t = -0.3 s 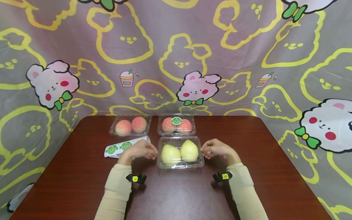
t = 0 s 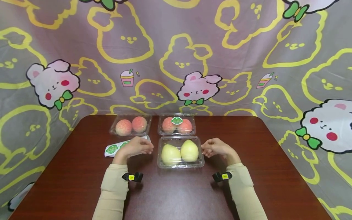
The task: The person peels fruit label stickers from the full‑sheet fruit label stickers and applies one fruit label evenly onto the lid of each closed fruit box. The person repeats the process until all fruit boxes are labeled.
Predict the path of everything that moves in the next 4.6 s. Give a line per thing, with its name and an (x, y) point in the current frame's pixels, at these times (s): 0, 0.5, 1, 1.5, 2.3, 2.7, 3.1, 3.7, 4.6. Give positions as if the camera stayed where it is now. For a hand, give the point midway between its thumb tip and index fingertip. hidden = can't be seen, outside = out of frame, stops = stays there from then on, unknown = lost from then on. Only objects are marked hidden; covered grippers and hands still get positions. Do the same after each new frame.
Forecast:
white sticker backing sheet: (124, 146) (124, 146) (124, 146) (124, 146) (131, 148) (133, 147) (133, 147) (135, 144) (136, 134)
round green fruit label sticker: (126, 146) (126, 146) (126, 146) (126, 146) (126, 145) (131, 143) (133, 144) (134, 142) (136, 131)
left hand: (151, 148) (137, 142) (124, 141) (110, 143) (107, 148) (110, 147) (112, 145) (114, 139) (112, 130)
right hand: (202, 149) (202, 149) (203, 148) (202, 148) (202, 148) (203, 148) (203, 147) (204, 146) (203, 142)

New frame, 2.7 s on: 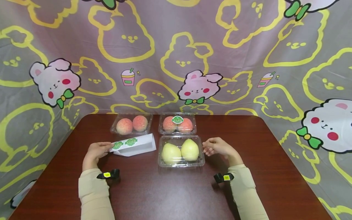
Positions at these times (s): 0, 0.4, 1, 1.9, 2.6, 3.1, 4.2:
white sticker backing sheet: (133, 145) (134, 145) (135, 142) (135, 130) (148, 126) (161, 125) (169, 124)
round green fruit label sticker: (131, 142) (133, 143) (134, 140) (137, 130) (149, 123) (161, 124) (171, 124)
left hand: (111, 146) (113, 143) (114, 138) (112, 128) (124, 122) (136, 123) (146, 123)
right hand: (203, 147) (203, 147) (204, 145) (204, 141) (195, 136) (190, 134) (193, 128)

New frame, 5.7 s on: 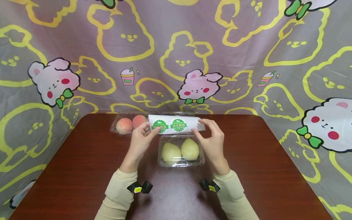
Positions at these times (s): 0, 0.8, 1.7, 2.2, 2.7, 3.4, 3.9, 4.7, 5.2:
white sticker backing sheet: (175, 125) (172, 127) (172, 122) (172, 124) (172, 120) (173, 117) (175, 120) (175, 122) (176, 125)
round green fruit label sticker: (179, 125) (181, 127) (184, 127) (185, 127) (186, 128) (187, 129) (187, 132) stops
left hand: (158, 129) (161, 129) (165, 130) (167, 131) (168, 132) (167, 133) (168, 133) (170, 134) (171, 135)
right hand: (196, 125) (185, 129) (190, 127) (191, 126) (193, 126) stops

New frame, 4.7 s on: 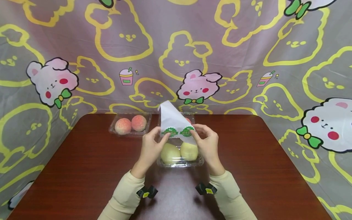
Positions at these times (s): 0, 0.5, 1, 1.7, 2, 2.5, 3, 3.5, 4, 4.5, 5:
white sticker backing sheet: (174, 122) (175, 125) (170, 123) (172, 122) (171, 123) (170, 124) (168, 124) (163, 124) (149, 124) (138, 124) (129, 128)
round green fruit label sticker: (187, 131) (187, 132) (184, 135) (180, 138) (178, 139) (176, 139) (173, 140) (173, 142) (176, 137) (179, 134) (181, 133)
left hand: (169, 134) (170, 135) (165, 130) (161, 130) (160, 129) (158, 129) (156, 128) (152, 126) (142, 122) (131, 121) (120, 123)
right hand: (191, 128) (193, 129) (189, 131) (185, 136) (185, 137) (183, 139) (181, 141) (179, 143) (182, 139) (187, 135) (188, 135)

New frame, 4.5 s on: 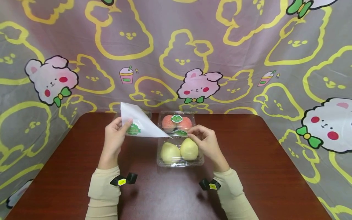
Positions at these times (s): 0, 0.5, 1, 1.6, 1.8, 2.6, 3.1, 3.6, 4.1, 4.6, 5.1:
white sticker backing sheet: (139, 123) (129, 128) (132, 136) (127, 144) (128, 145) (134, 156) (133, 159) stops
left hand: (131, 120) (120, 123) (118, 129) (118, 136) (117, 140) (112, 159) (111, 159) (109, 149) (119, 141) (135, 138) (147, 137)

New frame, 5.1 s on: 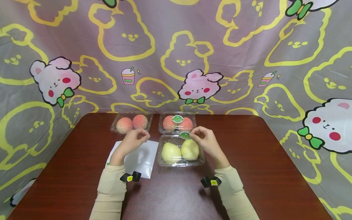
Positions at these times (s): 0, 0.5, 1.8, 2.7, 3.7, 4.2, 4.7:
round green fruit label sticker: (184, 136) (183, 137) (180, 139) (178, 137) (181, 136) (180, 139) (180, 145)
left hand: (148, 137) (167, 139) (173, 141) (171, 139) (171, 137) (157, 139) (157, 145)
right hand: (190, 136) (189, 137) (186, 136) (188, 136) (188, 138) (187, 140) (186, 144)

